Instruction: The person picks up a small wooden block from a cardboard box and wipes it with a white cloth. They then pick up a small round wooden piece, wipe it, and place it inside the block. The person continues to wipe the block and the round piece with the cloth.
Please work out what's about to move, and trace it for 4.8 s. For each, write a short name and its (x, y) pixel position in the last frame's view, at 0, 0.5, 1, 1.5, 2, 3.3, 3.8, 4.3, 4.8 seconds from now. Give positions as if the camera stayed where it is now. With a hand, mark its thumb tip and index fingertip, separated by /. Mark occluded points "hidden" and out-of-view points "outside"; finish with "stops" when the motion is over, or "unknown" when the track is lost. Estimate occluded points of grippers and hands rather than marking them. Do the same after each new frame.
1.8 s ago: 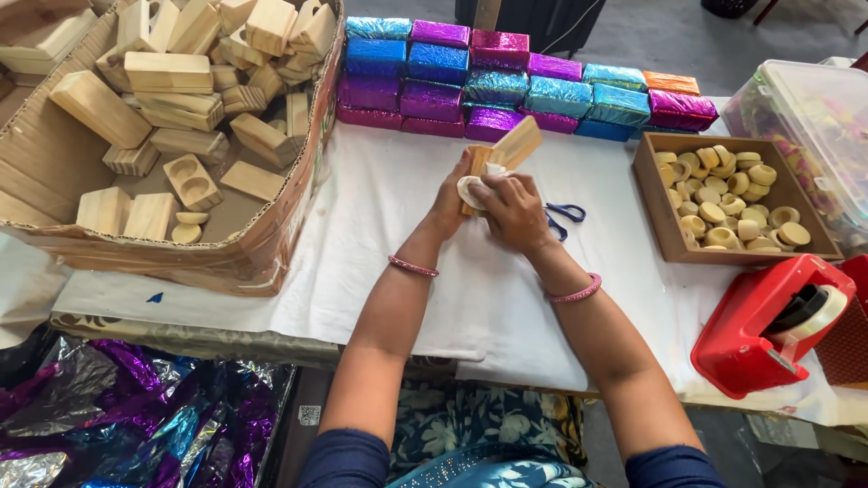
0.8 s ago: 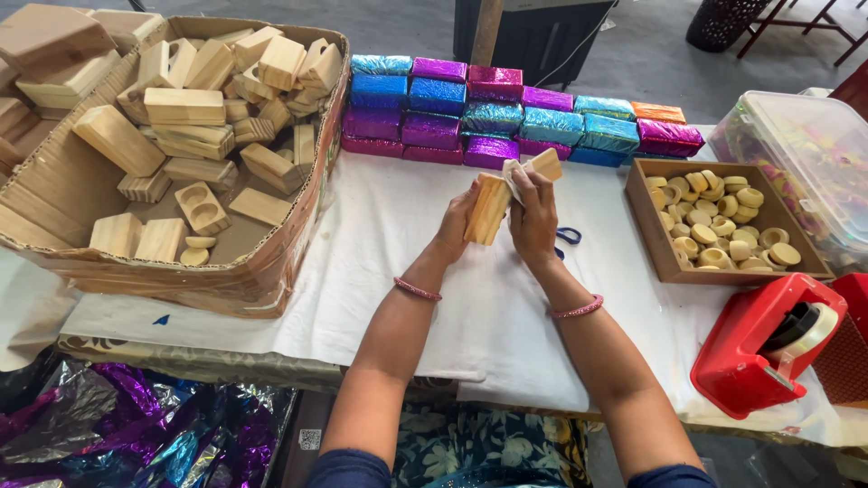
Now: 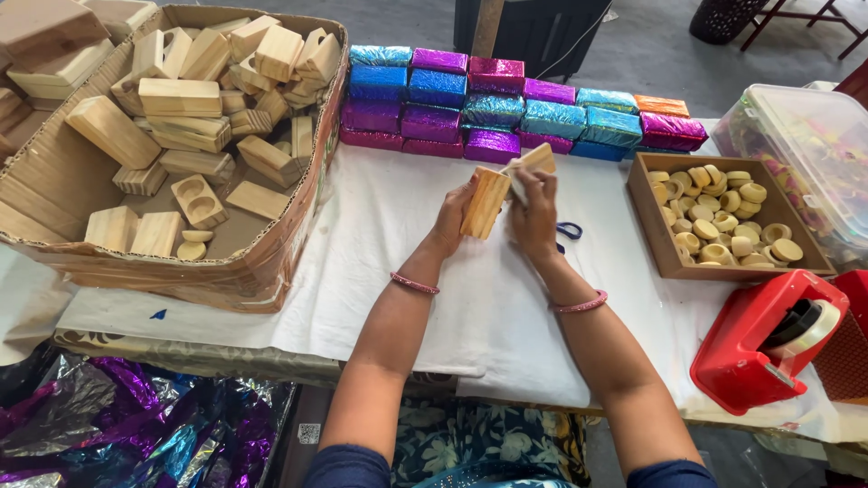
wooden block with swivel lid: (494, 195) (493, 195) (493, 193) (478, 177) (487, 172) (483, 194) (492, 193) (496, 191) (498, 188)
white wiping cloth: (515, 179) (509, 181) (513, 223) (505, 210) (479, 196) (487, 190) (487, 191) (539, 174) (503, 186)
left hand: (474, 175)/(499, 185) (474, 175)/(497, 180) (471, 176)/(494, 178) (450, 167)/(473, 165) (457, 171)/(493, 170) (457, 173)/(495, 170) (461, 173)/(498, 173) (487, 190)/(489, 175) (491, 206)/(495, 169)
right hand: (520, 198)/(519, 171) (504, 200)/(510, 173) (515, 198)/(515, 176) (510, 210)/(506, 195) (485, 217)/(479, 191) (487, 207)/(487, 182) (490, 204)/(486, 178) (536, 178)/(540, 162) (509, 198)/(502, 181)

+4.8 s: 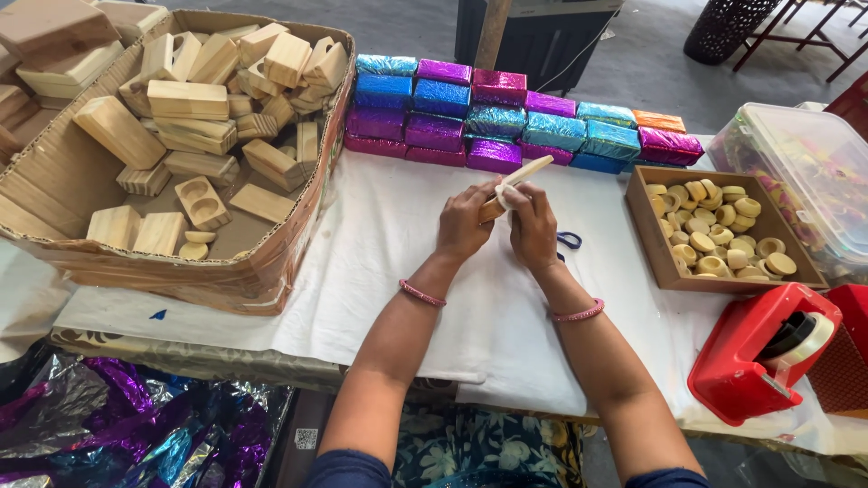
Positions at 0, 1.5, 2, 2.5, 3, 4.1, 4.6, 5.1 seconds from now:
wooden block with swivel lid: (502, 197) (513, 201) (499, 209) (494, 204) (491, 205) (479, 190) (480, 193) (473, 190)
white wiping cloth: (507, 195) (548, 186) (547, 194) (518, 190) (509, 196) (495, 225) (492, 221) (498, 229)
left hand: (494, 214)/(499, 178) (499, 215)/(512, 187) (507, 217)/(503, 193) (501, 212)/(496, 194) (499, 211)/(494, 195) (458, 178)/(463, 177) (459, 181)/(462, 179) (445, 179)/(452, 177)
right hand: (513, 207)/(506, 191) (550, 191)/(551, 172) (551, 196)/(552, 173) (523, 206)/(514, 182) (514, 212)/(507, 188) (493, 215)/(493, 200) (493, 216)/(492, 200) (500, 213)/(501, 204)

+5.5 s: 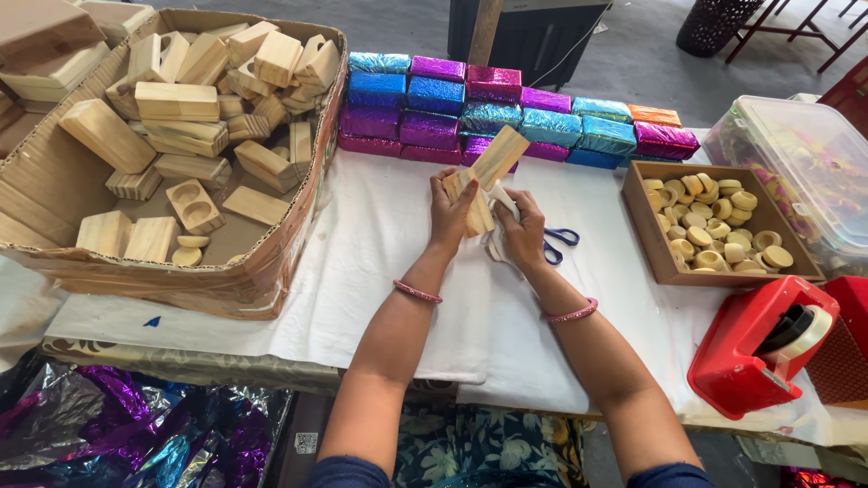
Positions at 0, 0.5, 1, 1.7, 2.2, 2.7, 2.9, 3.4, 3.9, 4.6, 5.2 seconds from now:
wooden block with swivel lid: (476, 190) (490, 203) (475, 199) (477, 213) (475, 209) (474, 219) (474, 218) (472, 224) (475, 226) (480, 207) (465, 195)
white wiping cloth: (499, 224) (522, 193) (500, 213) (492, 219) (486, 220) (483, 228) (482, 230) (481, 234) (483, 236) (486, 227) (474, 219)
left hand: (471, 181)/(453, 169) (502, 205)/(490, 180) (481, 202)/(462, 176) (476, 191)/(470, 172) (481, 187)/(486, 175) (479, 185)/(485, 184) (477, 185)/(484, 192) (482, 190)/(484, 185) (482, 192)/(483, 190) (484, 189)/(488, 175) (453, 175)/(466, 166)
right hand: (498, 204)/(499, 192) (526, 191)/(527, 179) (501, 206)/(499, 193) (489, 217)/(484, 201) (489, 221)/(481, 204) (485, 219)/(475, 206) (486, 222)/(476, 208) (486, 226)/(477, 209) (489, 227)/(478, 211) (490, 219)/(484, 203) (478, 232)/(471, 218)

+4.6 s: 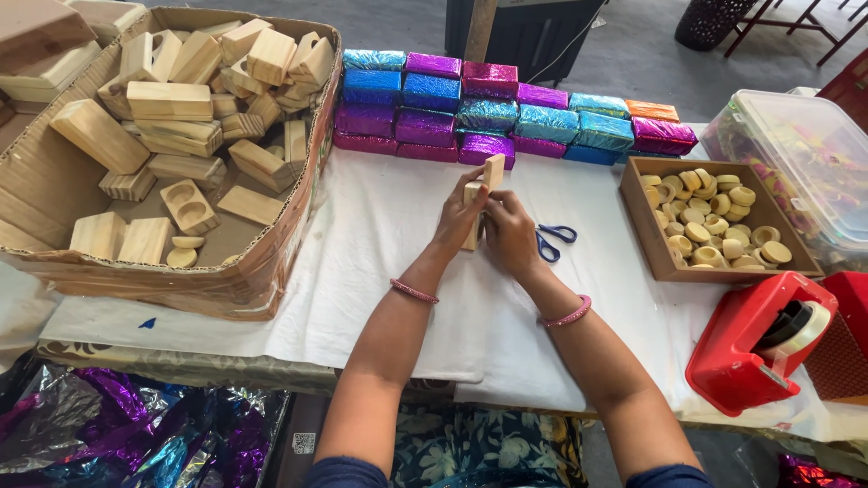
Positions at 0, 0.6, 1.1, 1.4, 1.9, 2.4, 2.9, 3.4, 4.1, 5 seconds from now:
wooden block with swivel lid: (477, 203) (467, 190) (485, 200) (484, 203) (493, 214) (504, 213) (473, 194) stops
white wiping cloth: (484, 222) (472, 214) (487, 232) (514, 190) (524, 214) (524, 214) (524, 214) (524, 214) (524, 214) (514, 202)
small round wooden cup: hidden hidden hidden hidden hidden hidden hidden (664, 195) (523, 190) (491, 188)
small round wooden cup: hidden hidden hidden hidden hidden hidden hidden hidden (535, 203) (507, 245)
left hand: (482, 185)/(486, 171) (451, 171)/(463, 162) (471, 179)/(481, 171) (464, 186)/(452, 174) (486, 199)/(459, 180) (490, 199)/(468, 178) (485, 222)/(484, 207) (495, 217)/(484, 198) (512, 197)/(505, 179) (493, 185)/(491, 179)
right hand: (488, 215)/(482, 199) (475, 228)/(468, 213) (485, 216)/(480, 202) (517, 205)/(520, 181) (677, 194)/(683, 187) (656, 204)/(662, 193) (664, 196)/(674, 183) (662, 195)/(669, 184) (517, 199)/(529, 179) (519, 197)/(520, 190)

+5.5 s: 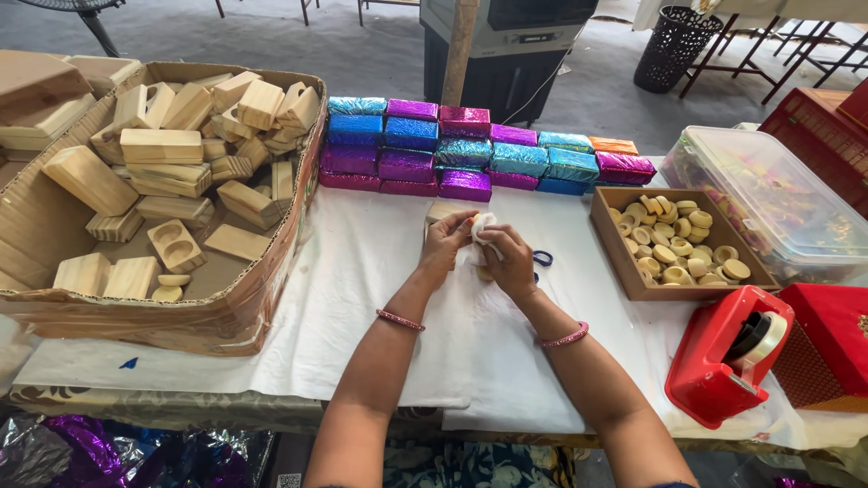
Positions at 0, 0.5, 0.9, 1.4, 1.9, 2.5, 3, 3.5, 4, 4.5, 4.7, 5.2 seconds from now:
white wiping cloth: (483, 230) (485, 228) (489, 237) (476, 249) (480, 249) (492, 237) (477, 248) (470, 248) stops
small round wooden cup: (473, 224) (475, 224) (451, 211) (432, 230) hidden hidden hidden hidden hidden hidden hidden hidden
small round wooden cup: (484, 274) (484, 274) (484, 274) (484, 274) (484, 274) (474, 224) (479, 230) (475, 224) stops
left hand: (470, 220)/(476, 210) (471, 225)/(478, 214) (456, 219)/(452, 196) (436, 232)/(427, 225) (441, 228)/(438, 224) (477, 224)/(476, 213) (477, 228)/(480, 217) (468, 223)/(472, 212) stops
right hand: (484, 242)/(483, 230) (487, 238)/(490, 232) (499, 240)/(497, 234) (481, 252)/(472, 243) (489, 241)/(479, 221) (499, 229)/(506, 218) (485, 235)/(485, 226) stops

